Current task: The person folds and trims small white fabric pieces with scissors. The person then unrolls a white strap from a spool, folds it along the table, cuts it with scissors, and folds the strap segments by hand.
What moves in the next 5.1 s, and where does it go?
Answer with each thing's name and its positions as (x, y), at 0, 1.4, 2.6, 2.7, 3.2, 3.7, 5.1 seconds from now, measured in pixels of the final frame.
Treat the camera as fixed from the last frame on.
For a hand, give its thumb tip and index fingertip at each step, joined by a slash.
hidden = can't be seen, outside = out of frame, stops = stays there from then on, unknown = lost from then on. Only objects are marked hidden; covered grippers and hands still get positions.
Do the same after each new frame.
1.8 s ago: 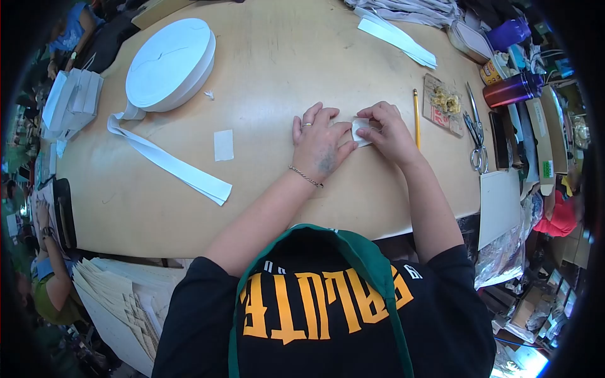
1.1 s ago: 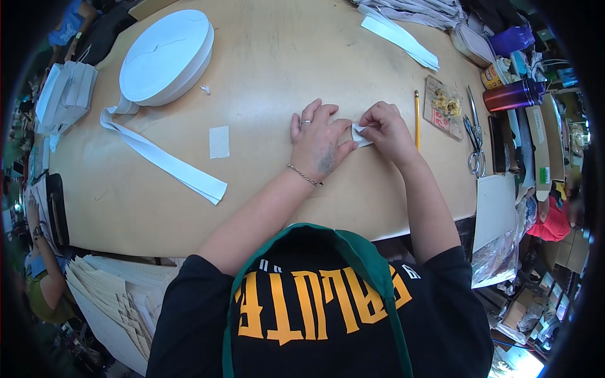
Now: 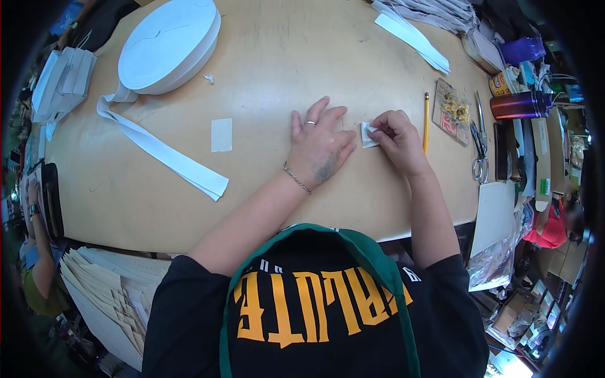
small white fabric piece: (367, 134) (365, 135) (360, 135) (369, 134) (386, 156) (380, 184) (453, 204)
small off-white card template: (371, 139) (418, 174) (356, 192) (358, 192) (368, 205) (376, 218) (439, 167)
left hand: (349, 147)/(350, 138) (354, 139)/(360, 118) (353, 191)/(351, 185) (356, 192)/(354, 187) (372, 208)/(372, 199) (376, 213)/(375, 207) (455, 201)/(458, 184)
right hand: (376, 134)/(374, 125) (419, 178)/(426, 163) (368, 134)/(369, 123) (371, 133)/(372, 125) (394, 157)/(388, 147) (388, 182)/(387, 176) (455, 206)/(453, 203)

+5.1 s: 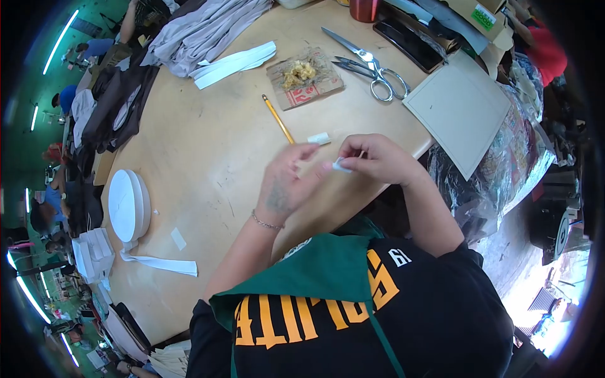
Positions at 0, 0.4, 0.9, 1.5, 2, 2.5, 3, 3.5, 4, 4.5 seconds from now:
large silver scissors: (372, 64) (372, 64) (372, 64) (370, 65) (359, 110) (359, 110) (373, 213) (358, 203) stops
small white fabric piece: (341, 165) (324, 170) (286, 149) (270, 148) (288, 153) (306, 171) (299, 136) (308, 146) (305, 144) (302, 141)
left hand: (324, 167)/(317, 148) (322, 170)/(317, 154) (287, 151)/(280, 137) (270, 150)/(253, 126) (288, 157)/(275, 125) (307, 175)/(301, 141) (304, 139)/(291, 106) (312, 151)/(300, 117) (308, 147)/(288, 110) unknown
right hand: (343, 166)/(344, 163) (327, 167)/(328, 159) (385, 90)/(387, 78) (386, 92)/(397, 96) (346, 173)/(354, 162) (336, 167)/(347, 161) (379, 270)/(395, 248) (360, 260)/(375, 243) (358, 266)/(373, 241) (359, 263)/(373, 246)

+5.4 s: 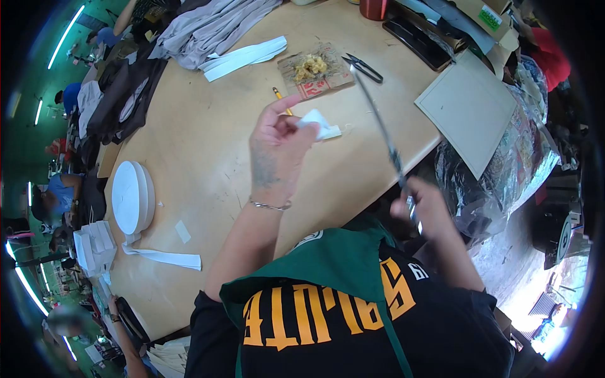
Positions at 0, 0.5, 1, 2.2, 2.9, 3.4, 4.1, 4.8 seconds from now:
large silver scissors: (395, 159) (398, 64) stops
small white fabric piece: (313, 124) (261, 169) (260, 183) (235, 176) (246, 191) (247, 170) (237, 170) (237, 169)
left hand: (313, 126)/(297, 100) (261, 171)/(253, 158) (253, 187)/(256, 174) (229, 176)/(235, 177) (242, 195)/(245, 194) (250, 201)/(243, 188) (234, 184)/(229, 184) (232, 185)/(227, 184)
right hand: (389, 209)/(405, 198) (408, 81)/(414, 71) (266, 192)/(270, 182) (235, 174)/(242, 173) (244, 192)/(246, 188) (243, 166)/(244, 164) (242, 170)/(237, 166) (243, 174)/(240, 168)

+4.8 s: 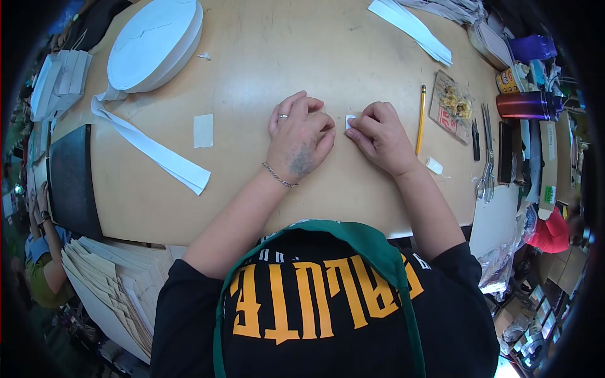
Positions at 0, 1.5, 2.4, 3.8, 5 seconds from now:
small off-white card template: (435, 165) (435, 165) (436, 164) (364, 133) (355, 126)
left hand: (329, 133)/(326, 128) (342, 132)/(345, 119) (343, 133)/(343, 120) stops
right hand: (350, 133)/(355, 126) (359, 135)/(357, 126) (435, 168)/(439, 175) (377, 124)/(366, 128) (357, 129)/(356, 120)

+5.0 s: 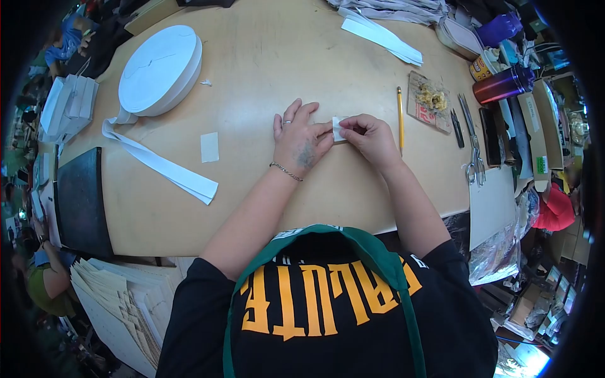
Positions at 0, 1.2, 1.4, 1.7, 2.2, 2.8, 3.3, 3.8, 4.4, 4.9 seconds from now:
right hand: (343, 133)/(342, 126) (341, 135)/(340, 126) (342, 135)/(343, 123) (342, 134)/(350, 111) (340, 135)/(343, 123) (346, 131)/(345, 121) (348, 149)/(349, 143) (349, 149)/(344, 138) (349, 148)/(345, 136) (348, 134)/(347, 124)

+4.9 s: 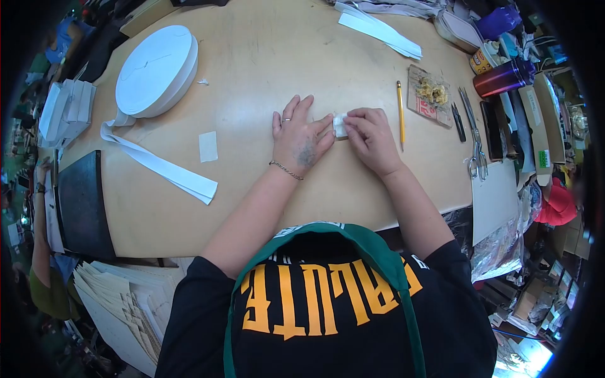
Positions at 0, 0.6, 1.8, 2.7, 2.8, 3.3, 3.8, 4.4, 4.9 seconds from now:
right hand: (348, 130)/(346, 119) (343, 124)/(344, 116) (340, 118)/(344, 109) (340, 122)/(344, 117) (341, 122)/(343, 118) (342, 127)/(340, 120) (348, 139)/(347, 127) (347, 140)/(348, 133) (354, 130)/(354, 123)

